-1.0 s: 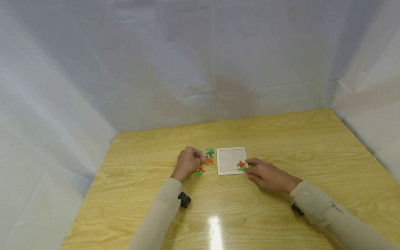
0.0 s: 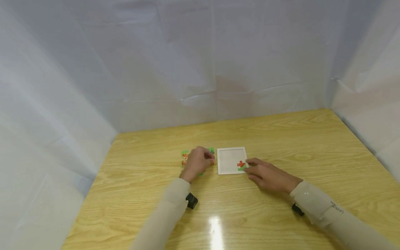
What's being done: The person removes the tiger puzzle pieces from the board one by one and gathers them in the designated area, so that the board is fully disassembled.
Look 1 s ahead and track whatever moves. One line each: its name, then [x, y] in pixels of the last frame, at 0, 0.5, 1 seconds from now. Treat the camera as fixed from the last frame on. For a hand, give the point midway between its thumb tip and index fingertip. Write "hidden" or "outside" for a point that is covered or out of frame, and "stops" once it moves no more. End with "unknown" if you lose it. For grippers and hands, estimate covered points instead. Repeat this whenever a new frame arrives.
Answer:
left hand: [209, 159] [225, 162] [233, 164]

